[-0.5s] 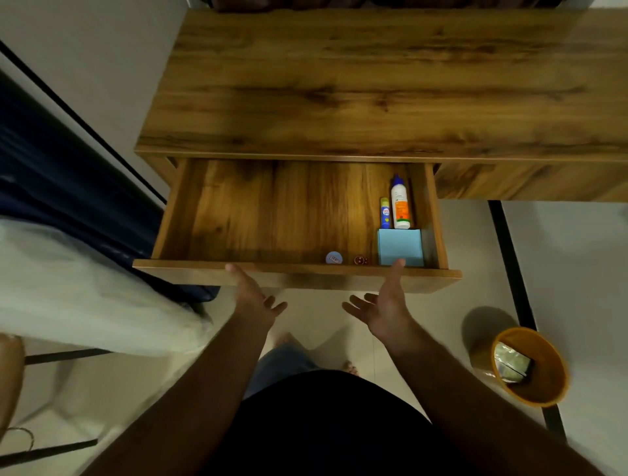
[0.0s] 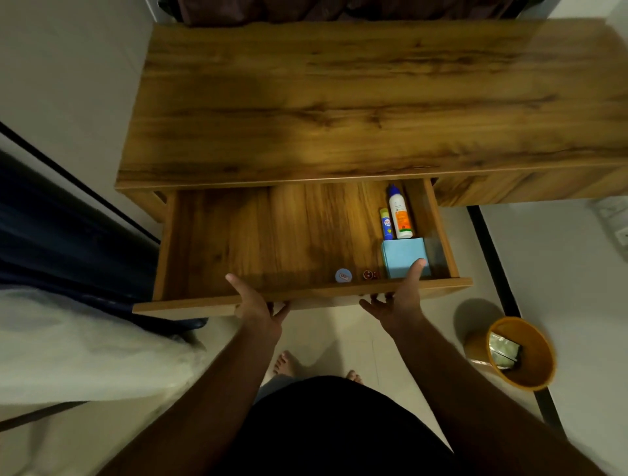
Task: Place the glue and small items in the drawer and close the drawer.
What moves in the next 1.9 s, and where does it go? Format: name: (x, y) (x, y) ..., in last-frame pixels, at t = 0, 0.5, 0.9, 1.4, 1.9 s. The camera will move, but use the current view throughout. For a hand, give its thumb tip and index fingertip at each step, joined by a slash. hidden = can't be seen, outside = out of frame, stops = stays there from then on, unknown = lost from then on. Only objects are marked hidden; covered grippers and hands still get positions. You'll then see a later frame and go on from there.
wooden drawer: (302, 253) (300, 231) (301, 210) (310, 193) (313, 193)
left hand: (232, 268)/(246, 288) (239, 225)/(250, 247) (240, 186)/(250, 212) (259, 154)/(253, 182) (264, 164)/(262, 183)
right hand: (417, 259)/(396, 276) (401, 221)/(385, 240) (385, 181)/(380, 207) (369, 152)/(371, 182) (365, 161)/(365, 181)

